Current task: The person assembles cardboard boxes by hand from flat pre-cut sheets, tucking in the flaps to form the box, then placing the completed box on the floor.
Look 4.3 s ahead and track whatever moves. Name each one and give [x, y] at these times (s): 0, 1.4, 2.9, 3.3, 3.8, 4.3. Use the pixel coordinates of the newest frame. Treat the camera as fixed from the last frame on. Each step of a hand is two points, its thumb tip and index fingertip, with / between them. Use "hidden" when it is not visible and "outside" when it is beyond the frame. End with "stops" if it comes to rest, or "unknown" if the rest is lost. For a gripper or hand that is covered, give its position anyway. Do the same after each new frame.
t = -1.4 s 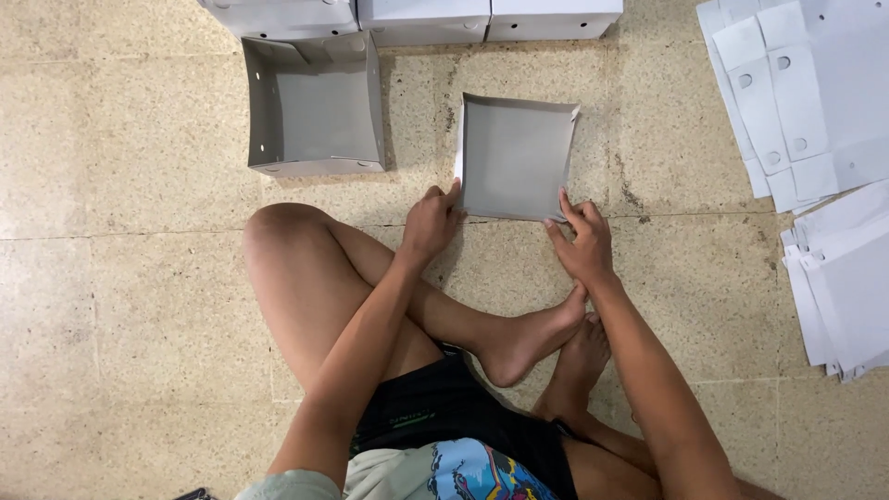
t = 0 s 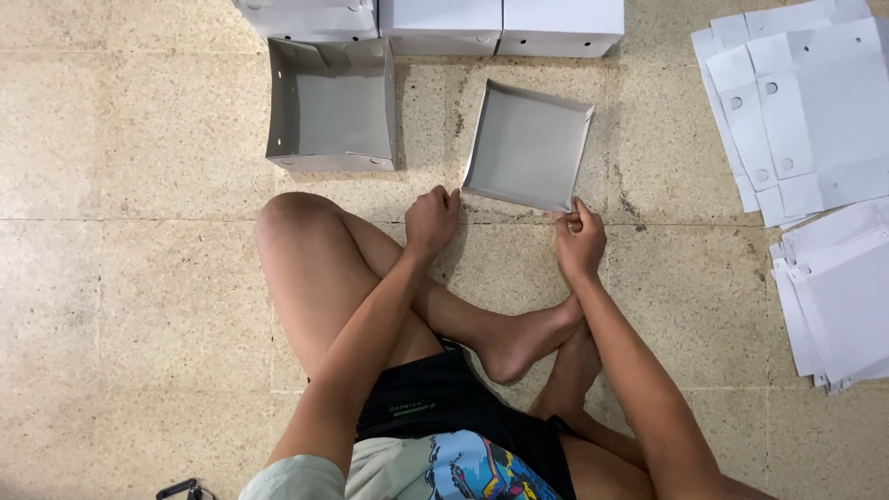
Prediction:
shallow white cardboard box lid: [528, 147] [497, 144] [505, 152] [509, 158] stops
left hand: [455, 194]/[445, 209] [470, 216]/[464, 211] [452, 212]/[449, 207] [458, 211]/[452, 209] [464, 211]/[449, 187] [461, 209]/[452, 193]
right hand: [558, 220]/[572, 199] [550, 224]/[568, 182] [551, 214]/[552, 211] [549, 218]/[551, 217] [549, 215]/[569, 191] [544, 217]/[553, 196]

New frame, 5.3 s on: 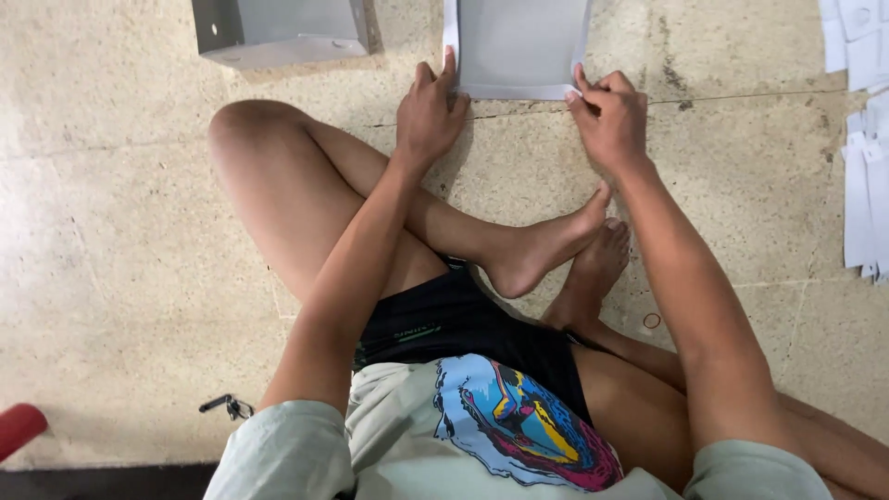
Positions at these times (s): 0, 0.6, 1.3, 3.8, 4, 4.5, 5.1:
shallow white cardboard box lid: [517, 39] [517, 28] [517, 13] [501, 74] [505, 65] [494, 40] [500, 26]
left hand: [460, 98]/[448, 52] [458, 86]/[448, 54] [446, 81]/[442, 103] [433, 79]/[437, 77] [432, 73]/[430, 73] [419, 86]/[421, 84] [428, 82]/[429, 75]
right hand: [571, 95]/[573, 87] [569, 94]/[572, 73] [566, 98]/[616, 56] unknown

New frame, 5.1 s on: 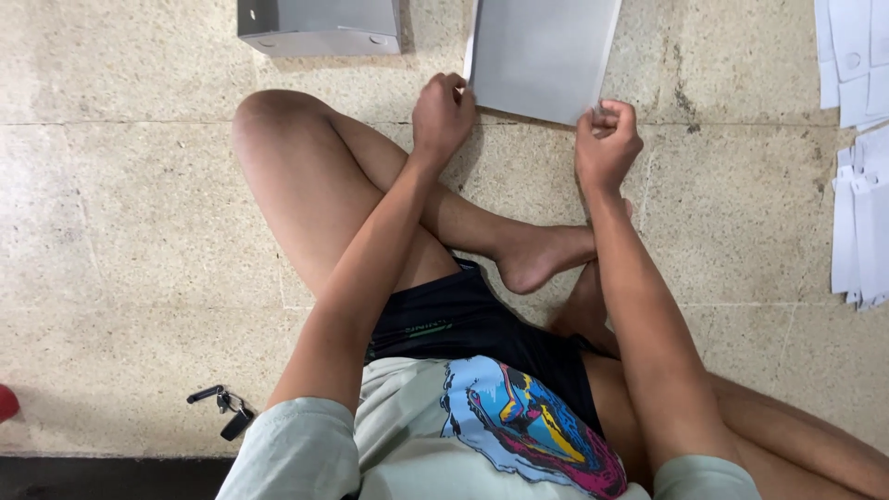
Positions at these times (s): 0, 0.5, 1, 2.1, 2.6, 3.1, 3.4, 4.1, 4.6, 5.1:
shallow white cardboard box lid: [542, 50] [553, 18] [554, 12] [510, 22] [531, 26] [544, 39] [541, 28] stops
left hand: [465, 98]/[465, 91] [487, 98]/[467, 62] [489, 92]/[476, 65] [503, 123]/[493, 119] [481, 122]/[480, 126] [477, 121]/[483, 117] [469, 106]/[467, 98] [479, 108]/[470, 82] [472, 106]/[467, 79] [475, 113]/[464, 81]
right hand: [587, 115]/[599, 104] [581, 107]/[607, 69] [575, 91]/[601, 62] [580, 133]/[626, 95] [579, 127]/[631, 85] [582, 115]/[611, 85] [584, 108]/[587, 101] [580, 111]/[596, 87] [601, 107]/[611, 84] [605, 107]/[630, 77]

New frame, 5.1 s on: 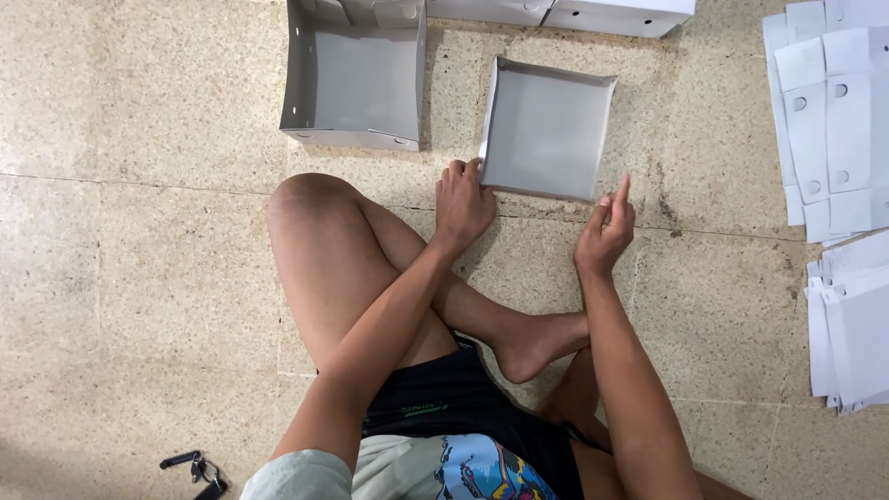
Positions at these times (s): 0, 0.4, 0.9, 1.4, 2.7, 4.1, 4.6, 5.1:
shallow white cardboard box lid: [547, 129] [546, 119] [546, 119] [607, 144] [550, 67] [534, 133] [469, 106] [437, 97]
deep white cardboard box base with holes: [356, 74] [356, 74] [415, 116] [478, 143] [525, 153] [521, 198] [517, 112] [535, 139]
left hand: [486, 193]/[479, 166] [469, 160]/[459, 118] [471, 195]/[475, 173] [510, 240]/[511, 220] [489, 211]/[451, 146] [484, 211]/[505, 176] [485, 207]/[468, 164] [417, 177]/[414, 147]
right hand: [603, 198]/[625, 176] [587, 194]/[617, 172] [608, 180]/[648, 173] [649, 197]/[660, 184] [606, 88]/[599, 47] [539, 219]/[553, 209] [511, 201]/[515, 168] [552, 191]/[553, 164]

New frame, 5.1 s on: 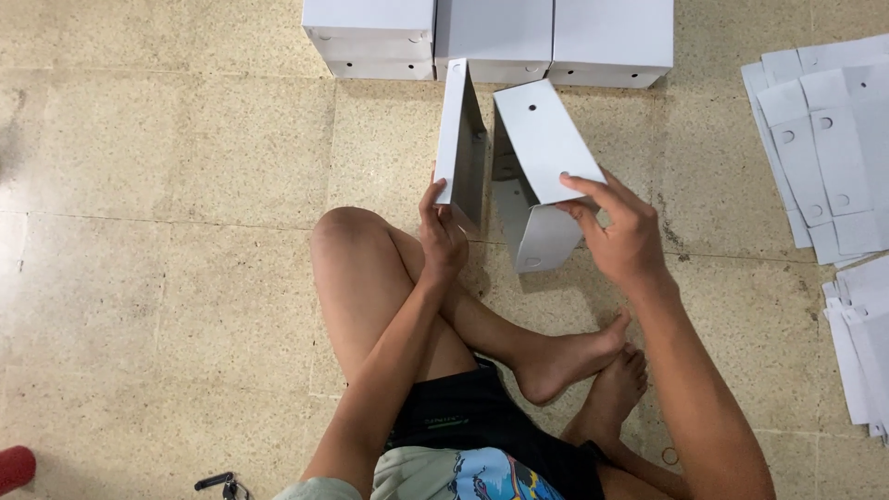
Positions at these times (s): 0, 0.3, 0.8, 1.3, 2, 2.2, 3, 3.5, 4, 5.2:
shallow white cardboard box lid: [460, 142] [485, 147] [504, 152] [474, 157] [492, 166] [484, 164] [499, 151] [527, 156] [531, 171] [539, 167]
deep white cardboard box base with holes: [545, 169] [535, 153] [534, 158] [518, 159] [536, 171] [517, 167] [560, 157] [523, 218] [525, 229] [533, 234]
left hand: [444, 207]/[441, 182] [473, 219]/[474, 192] [496, 235]/[488, 189] [468, 246]/[484, 205] [494, 260]/[483, 196] [487, 250]/[479, 198] [509, 234]/[513, 192] [495, 240]/[501, 198] [480, 230]/[469, 195] [445, 205]/[440, 200]
right hand: [561, 207]/[559, 181] [549, 211]/[536, 193] [534, 217]/[543, 190] [592, 215]/[545, 199] [529, 229]/[549, 184] [514, 236]/[537, 189] [529, 220]/[558, 175] [569, 256]/[585, 228] [568, 263]/[579, 237] [569, 230]/[568, 219]

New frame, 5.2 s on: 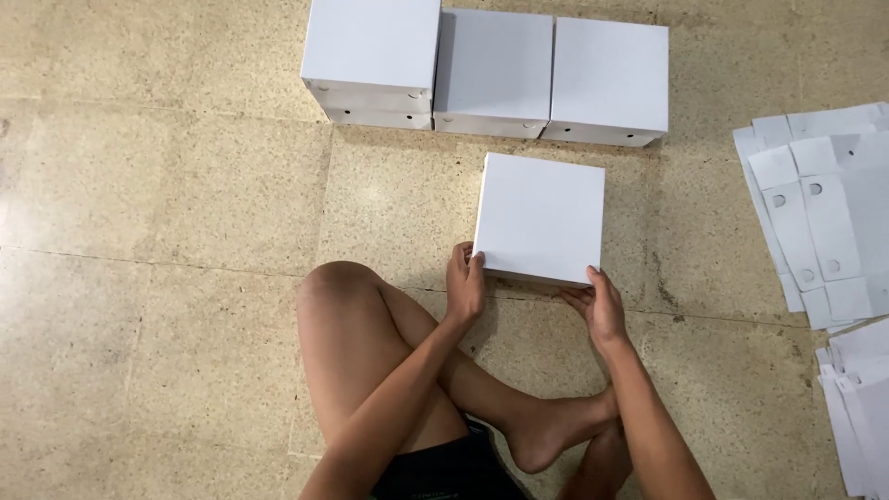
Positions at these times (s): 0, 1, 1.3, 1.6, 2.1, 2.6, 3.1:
shallow white cardboard box lid: [540, 218] [586, 97] [527, 60] [511, 69] [500, 58] [492, 67] [492, 67]
deep white cardboard box base with holes: [535, 281] hidden hidden [505, 140] [497, 130] [485, 138] [485, 138]
left hand: [448, 252]/[444, 246] [456, 254]/[444, 241] [460, 246]/[447, 230] [460, 252]/[444, 233] [458, 256]/[446, 240] [455, 264]/[441, 247] [464, 269]/[440, 253]
right hand: [569, 279]/[569, 266] [624, 169]/[621, 168] [588, 118]/[583, 120] [579, 108]/[568, 126] [561, 102]/[550, 123] [519, 233]/[547, 202] [529, 275]/[536, 252]

